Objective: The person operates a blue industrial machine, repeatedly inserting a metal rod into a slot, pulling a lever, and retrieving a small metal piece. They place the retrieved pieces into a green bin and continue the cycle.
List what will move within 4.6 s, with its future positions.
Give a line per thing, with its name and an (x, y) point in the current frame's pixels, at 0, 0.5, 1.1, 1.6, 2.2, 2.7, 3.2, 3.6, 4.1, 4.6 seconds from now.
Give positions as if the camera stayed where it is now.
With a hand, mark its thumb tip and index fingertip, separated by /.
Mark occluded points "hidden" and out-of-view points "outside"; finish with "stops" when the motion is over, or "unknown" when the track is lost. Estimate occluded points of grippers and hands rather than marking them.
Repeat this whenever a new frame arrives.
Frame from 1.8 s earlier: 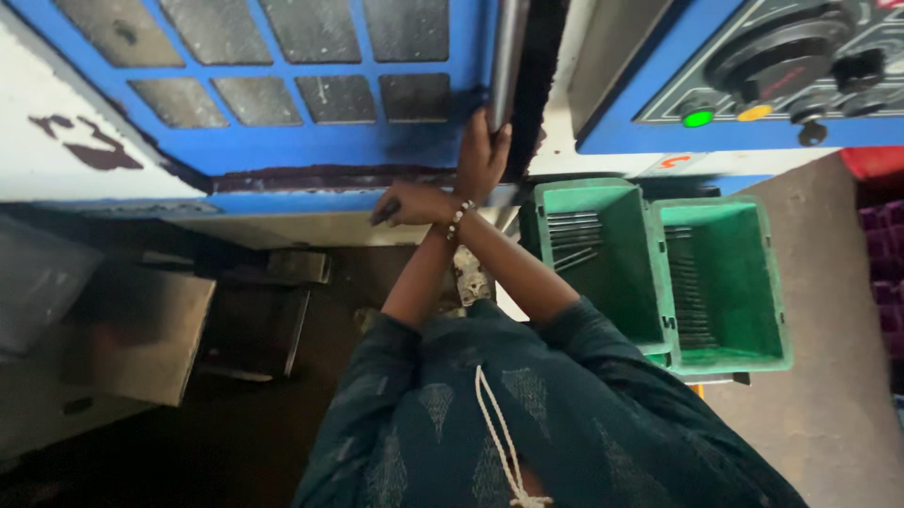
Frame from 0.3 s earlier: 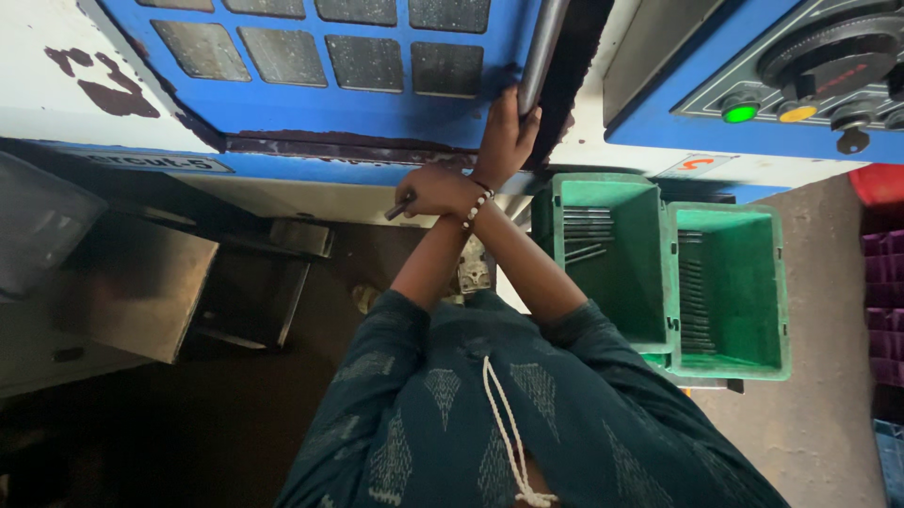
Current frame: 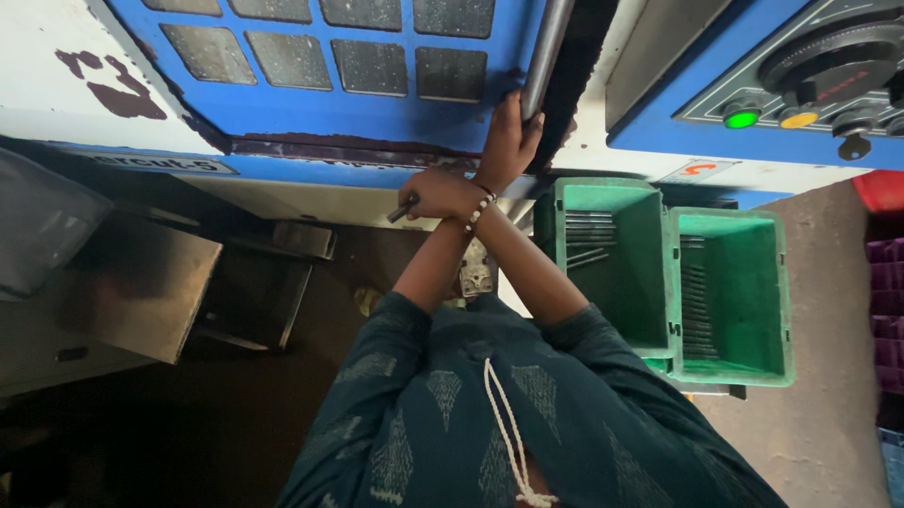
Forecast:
blue sliding machine door with grey panes: (350, 71) (348, 69) (348, 68) (348, 69) (350, 68) (347, 58) (351, 64) (365, 70) (367, 46) (356, 7)
dark metal rod: (403, 209) (403, 208) (403, 208) (404, 209) (405, 202) (412, 199) (426, 195) (437, 194) (424, 183) (410, 159)
left hand: (542, 120)/(526, 94) (541, 119)/(524, 92) (541, 119)/(523, 88) (542, 119)/(526, 91) (541, 117)/(524, 90) (538, 116)/(515, 96) (544, 114)/(520, 93) (551, 114)/(528, 94) (565, 120)/(544, 101) (565, 114)/(551, 98)
right hand: (412, 220)/(404, 205) (410, 220)/(405, 207) (411, 219)/(405, 206) (414, 220)/(406, 206) (412, 212)/(415, 200) (417, 211)/(418, 197) (429, 205)/(431, 192) (440, 207)/(438, 198) (422, 196)/(428, 180) (407, 174)/(411, 158)

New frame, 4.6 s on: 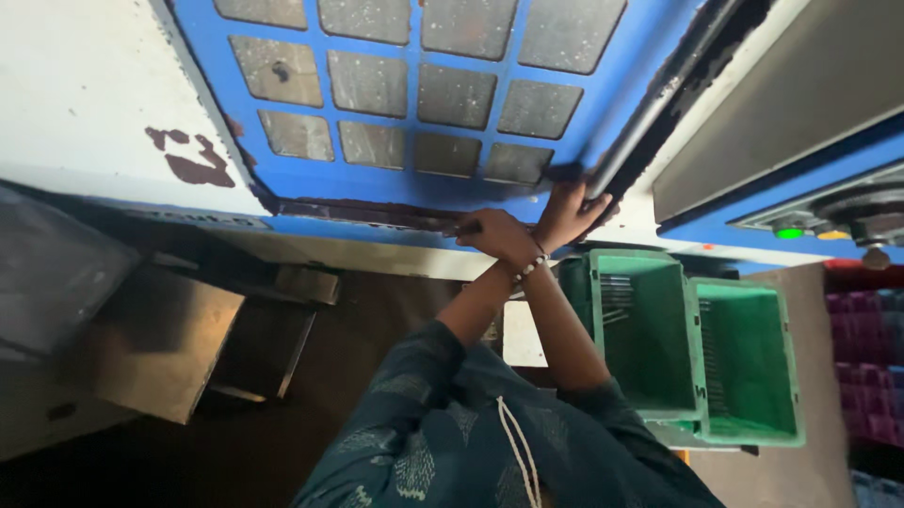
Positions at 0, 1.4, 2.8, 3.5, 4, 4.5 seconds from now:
blue sliding machine door with grey panes: (424, 96) (356, 106) (308, 23) (256, 26) (251, 52) (259, 56)
dark metal rod: (462, 230) (397, 225) (331, 225) (438, 179) (382, 118) (406, 118)
shiny steel rod: hidden hidden hidden hidden (383, 74) (404, 83)
left hand: (610, 199)/(596, 184) (540, 183)/(524, 180) (438, 191)/(434, 181) (359, 166)/(352, 182) (321, 155)/(318, 172) (318, 156)/(318, 173)
right hand: (460, 244)/(461, 228) (395, 235)/(401, 219) (333, 241)/(312, 251) (433, 121)/(420, 135) (394, 69)/(388, 79) (441, 66)/(422, 76)

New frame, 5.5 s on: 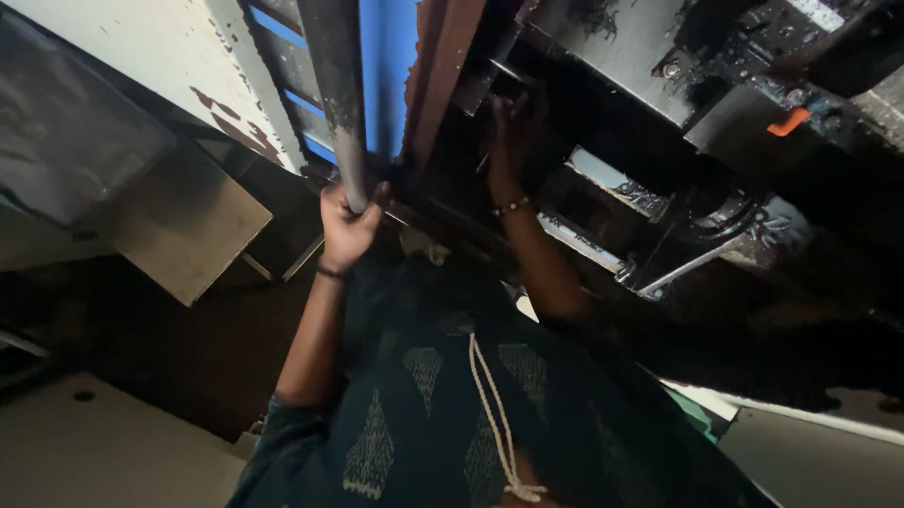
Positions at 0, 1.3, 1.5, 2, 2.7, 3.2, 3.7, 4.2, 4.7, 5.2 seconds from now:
blue sliding machine door with grey panes: (339, 85) (333, 125) (344, 130) (465, 286) (474, 378) (474, 378) hidden hidden hidden hidden
shiny steel rod: (489, 155) outside outside outside (331, 408) outside outside outside outside outside
left hand: (386, 187)/(381, 203) (382, 148)/(349, 101) (413, 152)/(379, 107) (579, 287)/(573, 274) (348, 405)/(365, 392) outside/(29, 492) outside outside outside outside
right hand: (495, 102)/(530, 85) outside outside outside (326, 433)/(311, 423) outside outside outside outside outside

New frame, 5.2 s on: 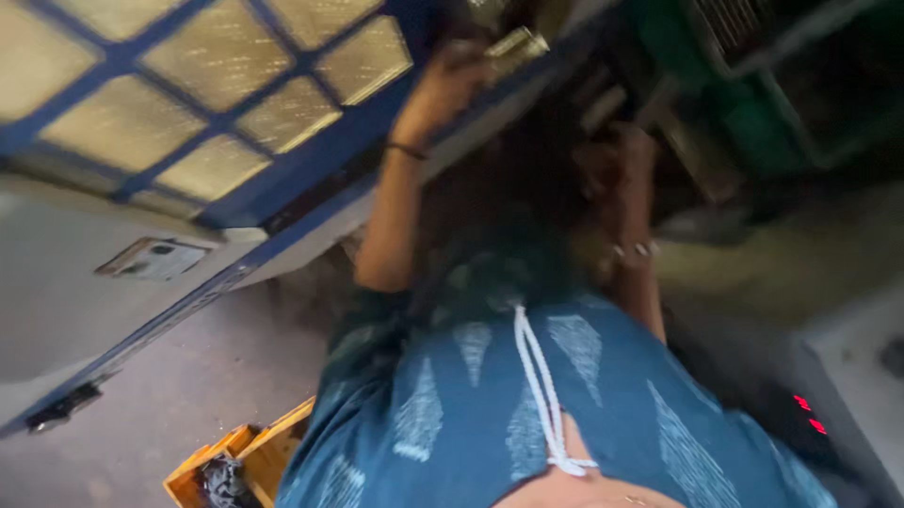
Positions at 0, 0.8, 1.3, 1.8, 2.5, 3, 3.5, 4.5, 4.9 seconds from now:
blue sliding machine door with yellowish panes: (212, 99) (148, 159) (212, 199) (223, 201) (220, 213) (216, 236) (211, 227) (230, 208) (225, 199)
shiny steel rod: (445, 75) (292, 199) (295, 209) (298, 214) (304, 219) (300, 217) stops
dull metal rod: hidden (440, 73) (274, 65) (271, 57) (281, 6) (288, 19) (298, 34) outside outside
shiny steel rod: hidden hidden (230, 19) (233, 15) (244, 9) (255, 20) (261, 27) outside outside
left hand: (483, 74)/(487, 58) (318, 193)/(329, 173) (321, 192)/(327, 171) (322, 195)/(329, 172) stops
right hand: (634, 149)/(612, 138) (409, 45)/(410, 47) (236, 4)/(238, 28) outside/(225, 11) outside outside outside/(279, 11) outside (269, 8)/(269, 2)

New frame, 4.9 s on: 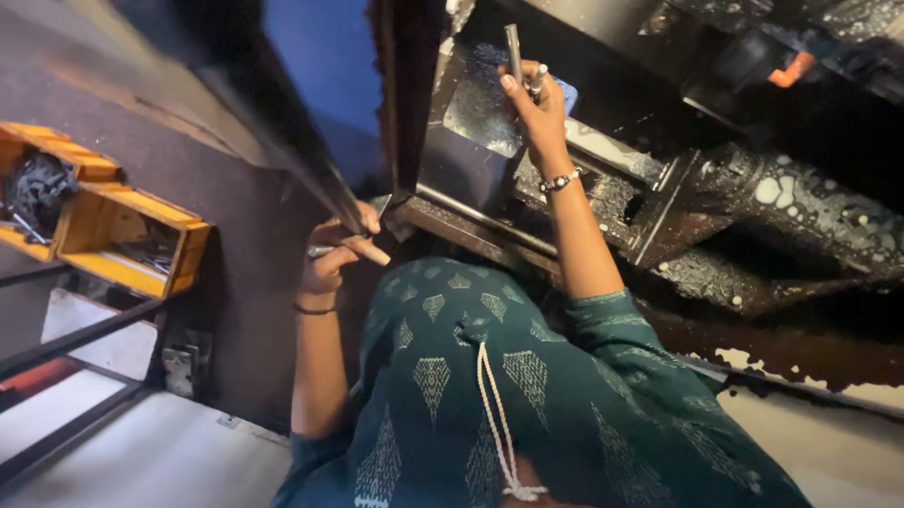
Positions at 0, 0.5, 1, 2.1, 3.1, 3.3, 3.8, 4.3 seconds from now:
blue sliding machine door with yellowish panes: (311, 99) (291, 104) (309, 88) (283, 81) (312, 181) (334, 183) (394, 222) (565, 341)
shiny steel rod: (323, 251) (324, 249) (320, 249) (316, 245) (322, 209) (325, 197) (360, 217) (543, 316)
dull metal rod: (514, 59) (504, 44) (499, 51) (471, 42) hidden hidden hidden hidden
shiny steel rod: (538, 82) (540, 45) (516, 80) (469, 99) (630, 460) outside outside outside
left hand: (354, 262)/(380, 252) (353, 262)/(380, 253) (349, 262)/(374, 253) (345, 262)/(372, 252) (357, 208)/(368, 218) (359, 192)/(369, 200) (389, 217)/(393, 214) (569, 302)/(568, 296)
right hand: (504, 83)/(511, 76) (500, 45)/(504, 45) (502, 43)/(494, 40) (437, 107)/(491, 49) (632, 454)/(662, 447) outside outside outside/(723, 490)

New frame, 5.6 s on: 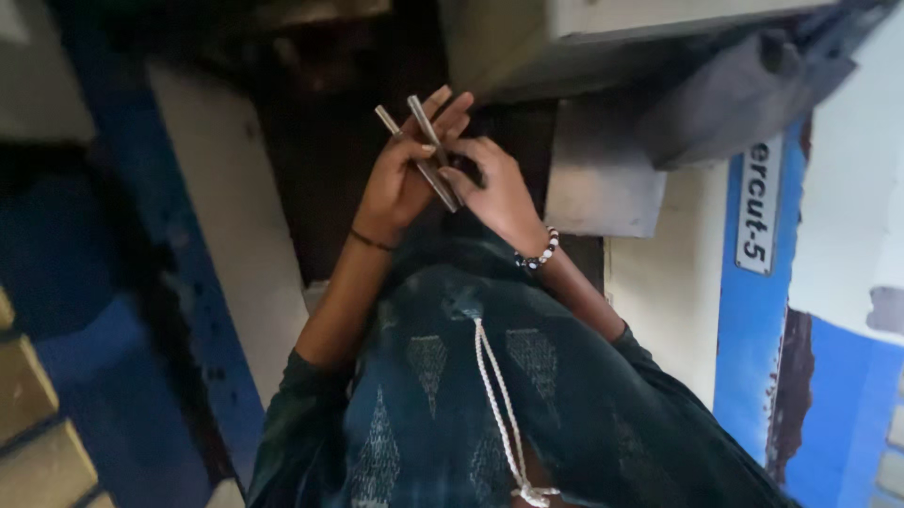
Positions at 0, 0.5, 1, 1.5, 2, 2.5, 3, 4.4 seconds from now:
shiny steel rod: (417, 158) (557, 86) outside outside outside hidden hidden outside
shiny steel rod: (435, 148) (573, 88) outside outside outside outside outside outside
left hand: (428, 152)/(443, 91) (579, 52)/(585, 22) outside outside outside outside outside outside
right hand: (444, 171)/(449, 145) (573, 100)/(577, 92) outside outside outside outside outside outside

